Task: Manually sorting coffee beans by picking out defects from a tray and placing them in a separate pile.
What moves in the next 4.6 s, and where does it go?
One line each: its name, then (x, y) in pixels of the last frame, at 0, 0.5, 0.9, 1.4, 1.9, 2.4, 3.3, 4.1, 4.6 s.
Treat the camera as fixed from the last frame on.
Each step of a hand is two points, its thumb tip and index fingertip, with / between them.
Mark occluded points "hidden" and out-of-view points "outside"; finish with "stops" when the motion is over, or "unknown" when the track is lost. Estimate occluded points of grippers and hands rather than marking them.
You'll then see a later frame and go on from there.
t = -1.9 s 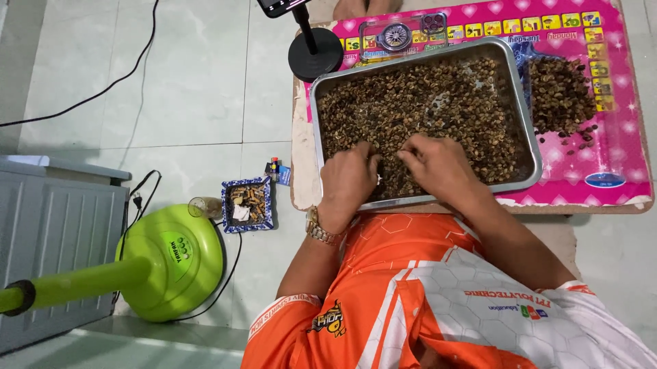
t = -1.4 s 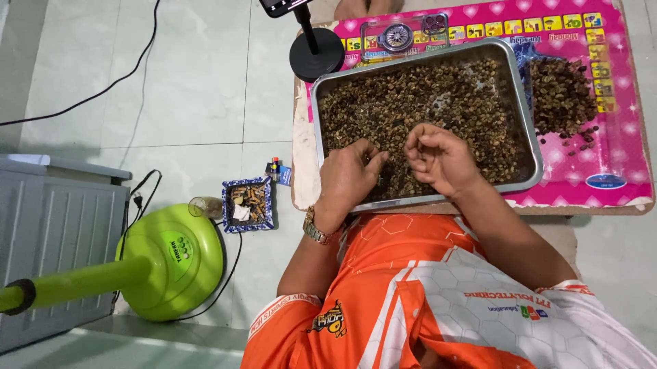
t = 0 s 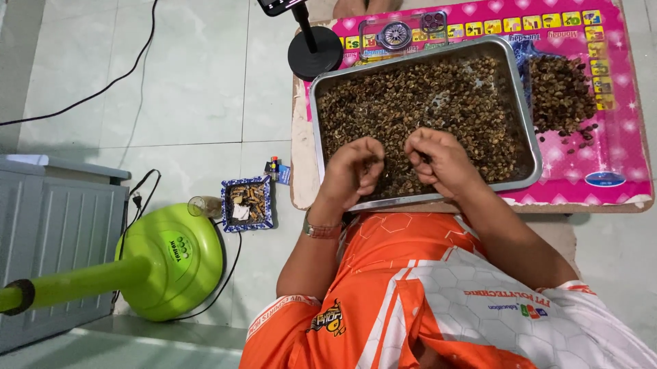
left hand: (367, 150)/(380, 151) (369, 184)/(365, 179) (374, 179)/(371, 174) (351, 159)/(364, 153) (364, 186)/(364, 182) (371, 154)/(373, 160) (371, 179)/(371, 177) (381, 175)/(374, 161) (386, 178)/(378, 170)
right hand: (413, 137)/(410, 149) (404, 172)/(401, 161) (400, 174)/(397, 168) (404, 145)/(400, 152) (404, 177)/(400, 167) (398, 163)/(395, 163) (400, 179)/(398, 173) (407, 151)/(417, 156) (410, 159)/(424, 161)

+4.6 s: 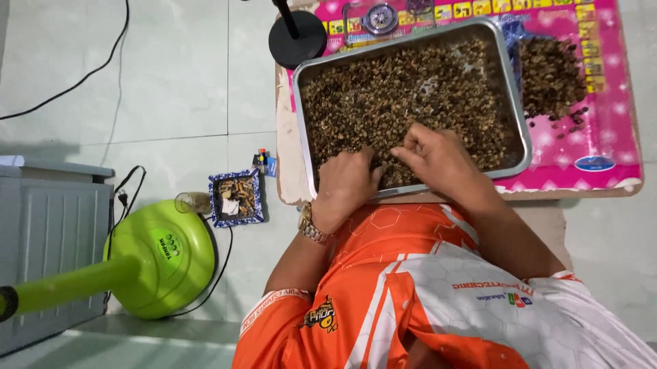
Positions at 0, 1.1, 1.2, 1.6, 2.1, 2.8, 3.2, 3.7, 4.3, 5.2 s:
left hand: (374, 176)/(367, 167) (385, 137)/(386, 132) (386, 135)/(386, 130) (383, 139)/(382, 130) (383, 108)/(389, 117) (390, 150)/(389, 149) (400, 141)/(395, 139) (391, 104)/(392, 115) (392, 110)/(376, 130) (394, 111)/(386, 123)
right hand: (398, 156)/(413, 158) (425, 132)/(426, 135) (426, 131)/(425, 133) (418, 131)/(418, 121) (421, 112)/(418, 114) (411, 149)/(412, 145) (420, 113)/(427, 121) (417, 131)/(408, 136) (411, 133)/(418, 138) (412, 137)/(407, 136)

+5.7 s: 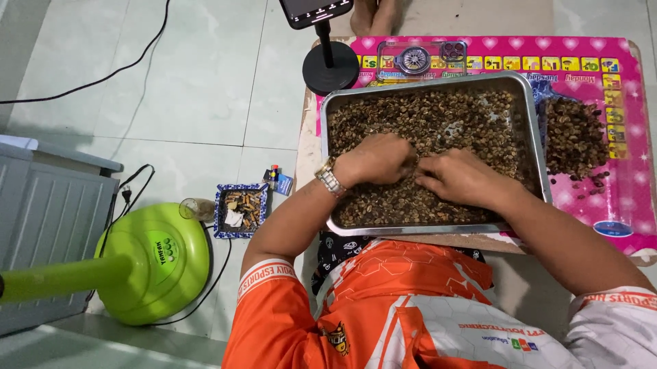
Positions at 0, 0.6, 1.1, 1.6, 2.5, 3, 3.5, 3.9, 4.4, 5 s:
left hand: (404, 172)/(401, 169) (424, 154)/(407, 160) (418, 157)/(402, 163) (399, 170)/(399, 170) (413, 142)/(412, 151) (423, 138)/(390, 150) (435, 116)/(404, 131) (575, 54)/(558, 92) outside (415, 131)/(422, 129)
right hand: (428, 181)/(420, 176) (435, 162)/(429, 155) (429, 172)/(435, 166) (430, 154)/(441, 162) (439, 145)/(440, 153) (491, 123)/(503, 149) (576, 121)/(575, 122) (463, 174)/(469, 159) (460, 179)/(460, 164) (465, 158)/(467, 132)

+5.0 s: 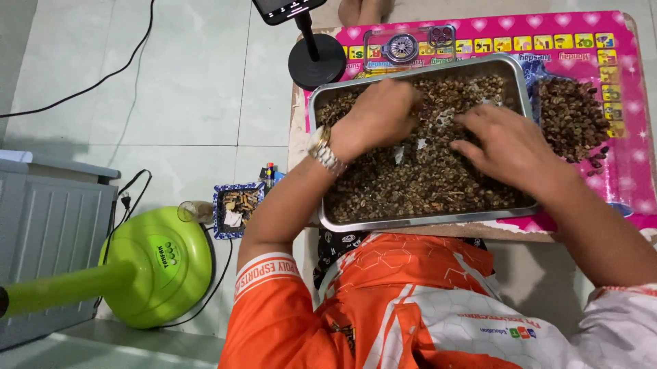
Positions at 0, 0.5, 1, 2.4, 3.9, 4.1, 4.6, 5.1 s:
left hand: (405, 120)/(413, 117) (394, 151)/(397, 148) (401, 135)/(411, 133) (410, 122)/(409, 129) (401, 134)/(410, 139) (402, 172)/(401, 160) (409, 136)/(402, 146) (407, 153)/(403, 156)
right hand: (458, 145)/(459, 118) (424, 160)/(431, 145) (428, 148)/(434, 143) (434, 142)/(436, 139) (444, 135)/(450, 143) (442, 134)/(444, 145) (430, 154)/(428, 146) (434, 139)/(442, 145)

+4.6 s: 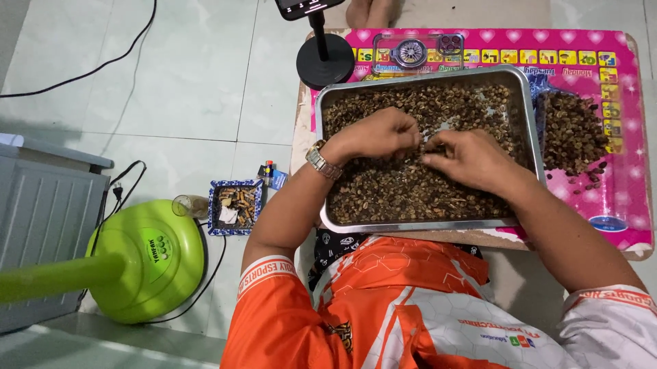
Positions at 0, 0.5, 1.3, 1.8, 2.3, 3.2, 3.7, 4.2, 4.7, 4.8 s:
left hand: (414, 140)/(407, 149) (411, 157)/(407, 159) (421, 128)/(414, 141) (401, 169)/(396, 168) (412, 122)/(412, 130) (408, 165)/(403, 167) (410, 156)/(408, 147) (404, 167)/(400, 165) (415, 139)/(406, 142) (417, 139)/(407, 143)
right hand: (433, 159)/(431, 151) (438, 145)/(444, 151) (428, 163)/(429, 161) (429, 173)/(430, 171) (454, 134)/(447, 141) (429, 171)/(428, 169) (436, 161)/(443, 168) (424, 186)/(420, 168) (432, 163)/(435, 170) (439, 159)/(439, 166)

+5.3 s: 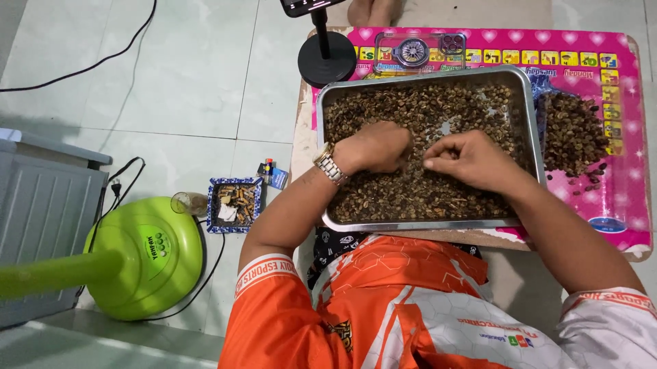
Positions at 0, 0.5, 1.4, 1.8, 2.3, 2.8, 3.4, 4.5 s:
left hand: (401, 168)/(397, 165) (408, 176)/(401, 171) (405, 186)/(407, 173) (412, 165)/(407, 167) (418, 148)/(415, 152) (403, 171)/(399, 171) (417, 141)/(412, 144) (418, 125)/(419, 137)
right hand: (429, 170)/(428, 167) (427, 182)/(424, 178) (429, 175)/(428, 172) (426, 180)/(426, 178) (458, 144)/(446, 150) (430, 167)/(429, 160) (428, 174)/(426, 171) (450, 140)/(449, 148)

